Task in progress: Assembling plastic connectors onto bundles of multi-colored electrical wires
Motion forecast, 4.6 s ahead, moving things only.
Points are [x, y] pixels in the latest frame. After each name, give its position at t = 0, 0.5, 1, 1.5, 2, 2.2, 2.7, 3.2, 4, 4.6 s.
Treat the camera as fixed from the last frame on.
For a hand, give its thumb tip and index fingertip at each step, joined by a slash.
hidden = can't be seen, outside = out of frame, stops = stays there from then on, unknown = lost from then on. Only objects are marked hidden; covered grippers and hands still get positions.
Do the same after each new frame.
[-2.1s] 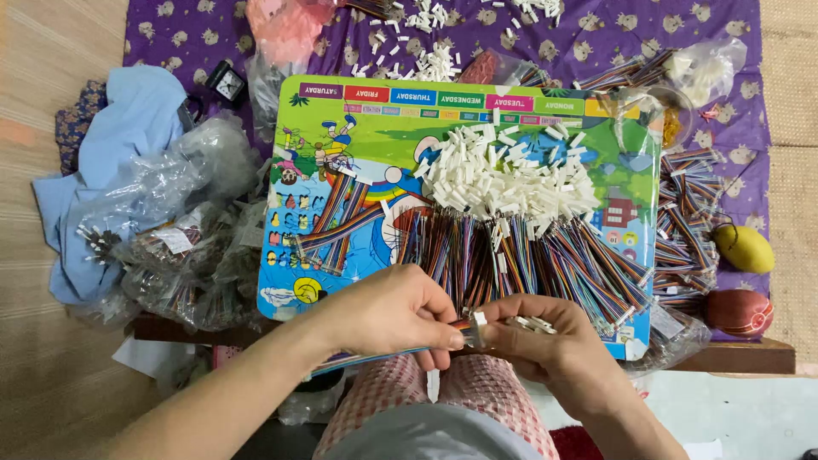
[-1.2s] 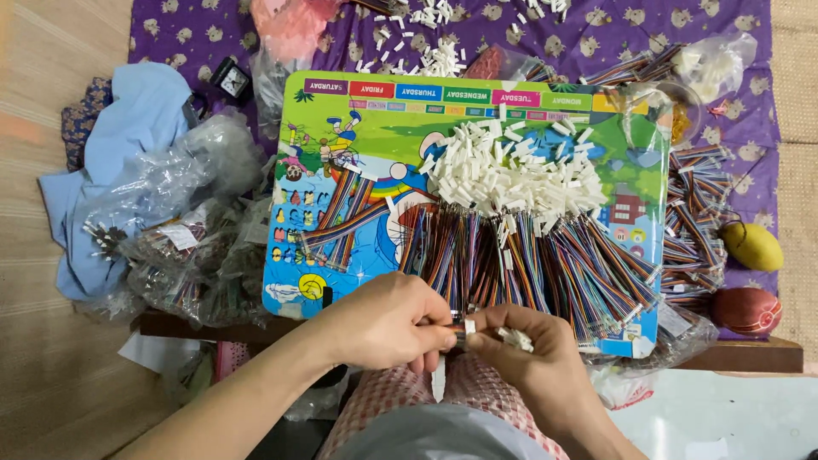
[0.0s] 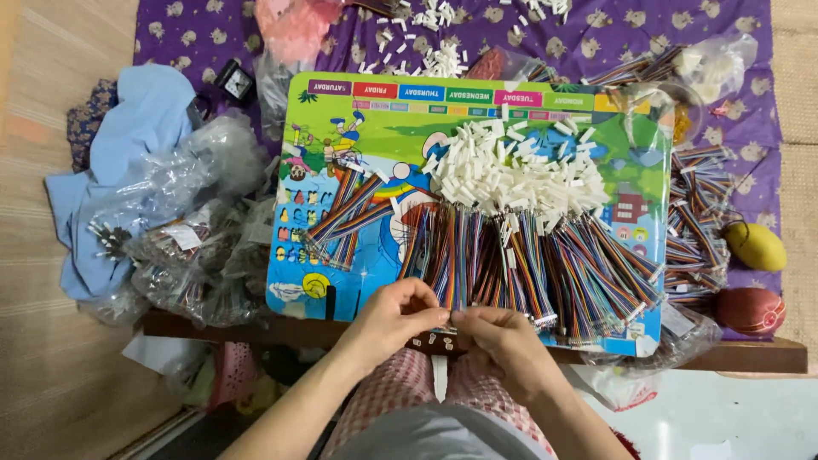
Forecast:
multi-colored wire bundle: [432, 271] [441, 299] [440, 357] [431, 341] [436, 341] [437, 341] [428, 326] [409, 319] [401, 328] [399, 322]
handful of white plastic connectors: [506, 340] [492, 368] [512, 341] [534, 309] [514, 331] [510, 320] [506, 319] [517, 331] [527, 309] [534, 298]
white plastic connector: hidden hidden hidden hidden hidden hidden [477, 278] [486, 304] [480, 319] [482, 308]
left hand: [446, 315]/[437, 315] [441, 252]/[452, 254] [488, 317]/[469, 343] [480, 314]/[484, 328] [487, 321]/[489, 339] [489, 319]/[491, 335] [475, 307]/[483, 315] [467, 306]/[475, 318] [463, 331]/[466, 340] [463, 323]/[460, 336]
right hand: [453, 317]/[471, 341] [443, 372]/[461, 394] [483, 287]/[478, 301] [493, 286]/[481, 297] [493, 288]/[483, 276] [496, 270]/[480, 257] [489, 284]/[479, 265] [482, 311]/[476, 293] [486, 332]/[490, 317] [489, 310]/[481, 306]

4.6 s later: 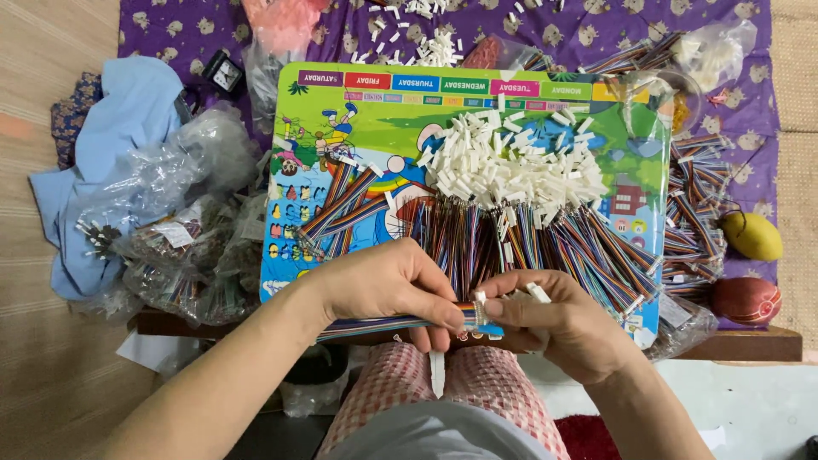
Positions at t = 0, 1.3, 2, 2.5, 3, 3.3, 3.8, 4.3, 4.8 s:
multi-colored wire bundle: [396, 323] [394, 325] [395, 330] [398, 317] [382, 289] [339, 217] stops
multi-colored wire bundle: hidden hidden hidden hidden hidden hidden [437, 268] [453, 279] [441, 306]
handful of white plastic connectors: [534, 296] [532, 302] [520, 315] [518, 316] [524, 297] [565, 307] [485, 343] hidden hidden
white plastic connector: [481, 307] [482, 305] [475, 309] [476, 302] [452, 269] [368, 181] stops
left hand: [462, 325]/[458, 338] [463, 325]/[457, 335] [468, 327]/[457, 343] [465, 317]/[450, 338] [436, 285]/[441, 293] [384, 225]/[377, 210] [424, 313]/[413, 308] [448, 322]/[470, 322] [431, 238]/[452, 229]
right hand: [488, 309]/[479, 305] [491, 308]/[484, 304] [472, 316]/[476, 314] [476, 310]/[476, 305] [481, 297]/[483, 292] [584, 251]/[540, 267] [461, 312]/[454, 330] [450, 335]/[468, 367] [457, 391]/[461, 417]

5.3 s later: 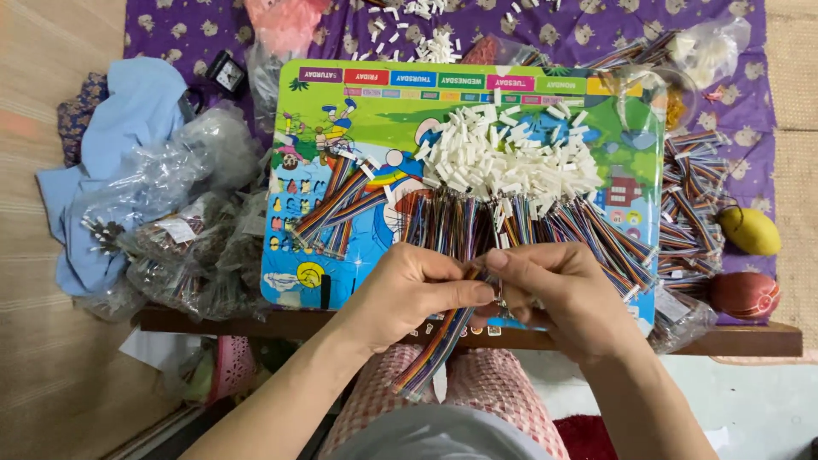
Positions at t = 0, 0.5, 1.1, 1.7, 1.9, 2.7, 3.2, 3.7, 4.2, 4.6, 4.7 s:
multi-colored wire bundle: [442, 335] [442, 322] [425, 286] [439, 294] [434, 287] [411, 283] [405, 286] [401, 287] [400, 287] [395, 291] [394, 292]
handful of white plastic connectors: hidden hidden [517, 278] [510, 285] [512, 276] [514, 270] [532, 270] [527, 270] [527, 274] [524, 279] [524, 280]
left hand: [494, 297]/[485, 312] [491, 286]/[491, 285] [472, 250]/[474, 261] [484, 269]/[490, 277] [481, 264]/[483, 273] [474, 282]/[474, 286] [466, 287]/[465, 291] [462, 286]/[459, 291] [461, 289]/[458, 293] [458, 294]/[456, 297] [458, 296]/[456, 298]
right hand: [491, 256]/[516, 303] [498, 256]/[475, 267] [515, 248]/[493, 236] [500, 227]/[477, 229] [498, 243]/[482, 227] [477, 268]/[462, 265] [490, 274]/[477, 267] [487, 277]/[476, 267] [483, 283]/[476, 275] [482, 289]/[476, 280] [483, 291]/[477, 282]

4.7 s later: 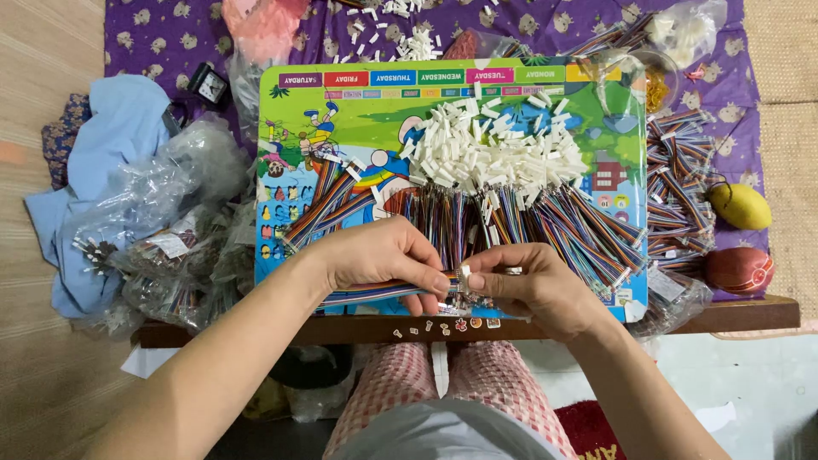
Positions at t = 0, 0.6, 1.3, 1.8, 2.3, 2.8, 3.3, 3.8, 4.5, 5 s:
handful of white plastic connectors: [514, 271] [508, 268] [510, 268] [500, 269] stops
left hand: [448, 291]/[447, 293] [443, 289]/[443, 293] [446, 283]/[445, 285] [446, 280]/[445, 287] [449, 282]/[451, 292] [442, 273]/[441, 288] [453, 281]/[444, 294] stops
right hand: [475, 285]/[468, 276] [469, 282]/[462, 275] [469, 278]/[459, 271] [463, 273]/[463, 269] [471, 279]/[466, 273] [474, 283]/[469, 277] [477, 279]/[470, 274] [477, 281]/[471, 277] [472, 282]/[467, 277] [470, 280]/[467, 274]

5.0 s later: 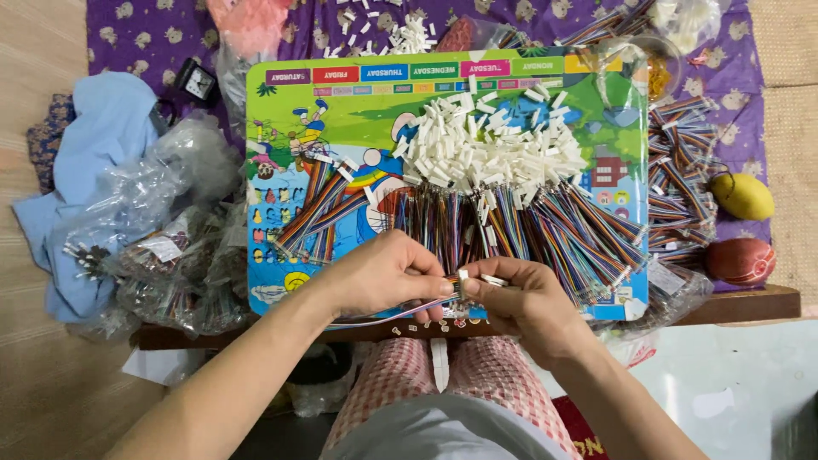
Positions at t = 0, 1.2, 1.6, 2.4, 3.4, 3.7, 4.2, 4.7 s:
multi-colored wire bundle: [387, 303] [391, 300] [391, 301] [377, 306] [334, 227] stops
white plastic connector: [463, 280] [468, 285] [465, 287] [451, 292] [380, 198] stops
left hand: [444, 291]/[446, 307] [446, 292]/[420, 309] [446, 293]/[421, 310] [432, 301]/[428, 313] [513, 299]/[499, 295] [501, 301]/[491, 298] [508, 300]/[505, 299] [519, 303]/[511, 301]
right hand: [466, 288]/[463, 281] [470, 290]/[466, 287] [468, 293]/[463, 287] [453, 296]/[452, 295] [534, 266]/[541, 275] [526, 295]/[536, 291] [534, 295]/[541, 298] [523, 298]/[521, 310]

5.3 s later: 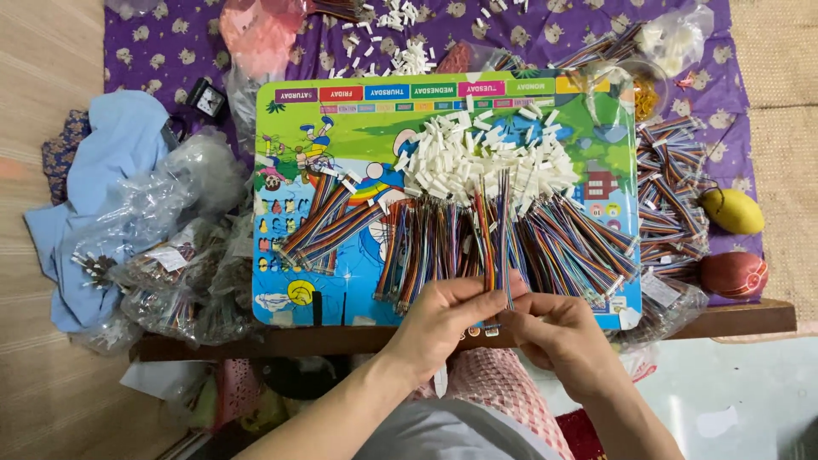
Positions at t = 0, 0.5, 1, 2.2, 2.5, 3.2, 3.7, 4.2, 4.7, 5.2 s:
multi-colored wire bundle: [493, 249] [482, 260] [463, 318] [442, 339] [442, 341] [429, 331] [422, 329] [404, 326] [397, 329] [394, 330]
handful of white plastic connectors: hidden hidden hidden [517, 303] [517, 306] [519, 319] [511, 328] [510, 302] hidden hidden
white plastic connector: hidden hidden hidden hidden hidden [496, 268] [484, 291] [473, 303] [483, 314] [480, 315]
left hand: [507, 297]/[523, 289] [498, 259]/[511, 264] [499, 272]/[500, 281] [492, 295]/[490, 300] [488, 300]/[486, 311] [474, 304]/[479, 316] [469, 302]/[475, 317] [471, 319]/[471, 332] [465, 321]/[459, 335] [463, 327]/[454, 340]
right hand: [505, 313]/[514, 334] [488, 324]/[508, 346] [525, 256]/[526, 298] [500, 258]/[507, 303] [504, 258]/[523, 324] [498, 275]/[485, 257] [482, 300]/[468, 280] [481, 310]/[468, 299] [491, 315]/[483, 309] [488, 319]/[480, 313]

